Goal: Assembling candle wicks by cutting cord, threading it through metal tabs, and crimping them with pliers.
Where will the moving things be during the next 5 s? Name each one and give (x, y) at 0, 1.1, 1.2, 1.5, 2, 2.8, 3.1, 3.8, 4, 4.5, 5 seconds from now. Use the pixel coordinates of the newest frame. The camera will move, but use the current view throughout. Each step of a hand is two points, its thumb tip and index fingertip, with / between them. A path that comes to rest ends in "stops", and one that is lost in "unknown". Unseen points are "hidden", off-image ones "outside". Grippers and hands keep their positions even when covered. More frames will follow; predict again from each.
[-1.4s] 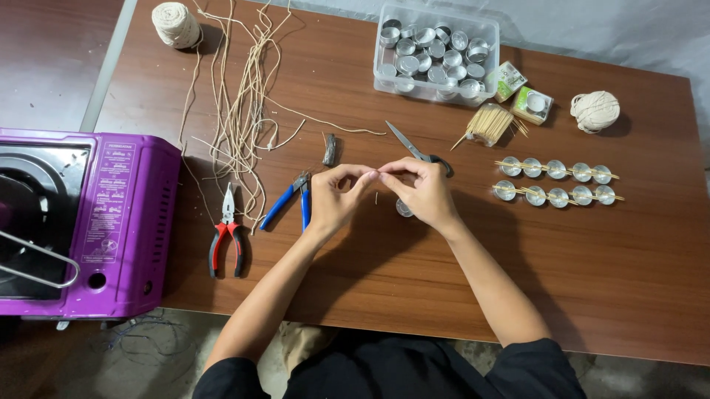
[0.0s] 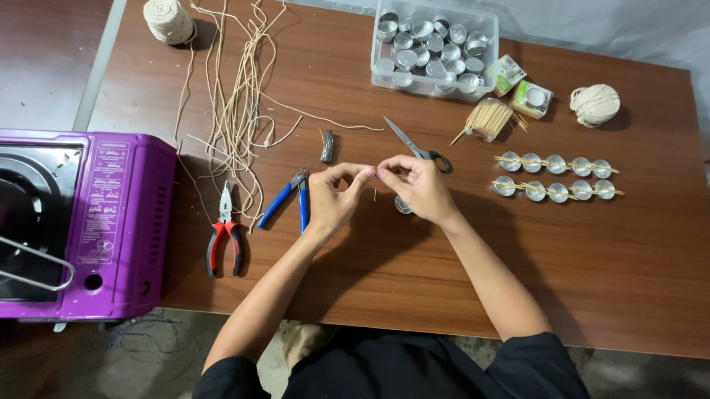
small wooden toothpick wick holder: hidden (371, 192) (371, 188) (377, 168) (372, 173) (372, 178) (374, 168) (375, 169) (375, 172) (375, 178) (378, 161)
left hand: (374, 171)/(375, 170) (364, 170)/(368, 172) (364, 169)/(365, 172) (375, 173)/(375, 174) (362, 172)/(364, 174) (369, 174)/(370, 172) (370, 172)/(371, 169) (371, 171)/(361, 175) (367, 180)/(364, 179) (372, 172)/(359, 165) (368, 171)/(361, 145)
right hand: (379, 170)/(376, 168) (380, 183)/(377, 187) (375, 182)/(377, 185) (379, 167)/(380, 169) (380, 171)/(375, 174) (374, 177)/(373, 167) (378, 169)/(377, 163) (381, 170)/(381, 158) (383, 182)/(378, 166) (378, 178)/(386, 157) (388, 162)/(399, 150)

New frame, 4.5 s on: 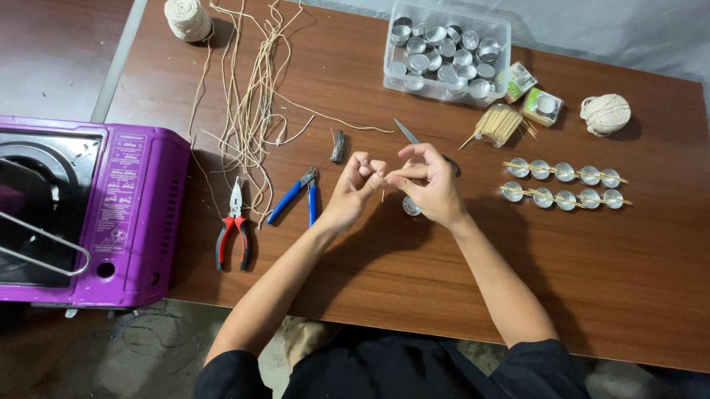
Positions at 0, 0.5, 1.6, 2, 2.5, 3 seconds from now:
small wooden toothpick wick holder: (385, 178) (388, 162) (386, 170) (387, 168) (385, 170) (401, 158)
left hand: (382, 172)/(369, 165) (378, 171)/(372, 146) (384, 173)/(367, 157) (385, 174)/(374, 157) (381, 170)/(365, 152) (341, 176)/(330, 159)
right hand: (388, 179)/(396, 158) (399, 163)/(410, 151) (388, 170)/(401, 160) (390, 169)/(394, 160) (389, 174)/(385, 172) (407, 169)/(404, 160)

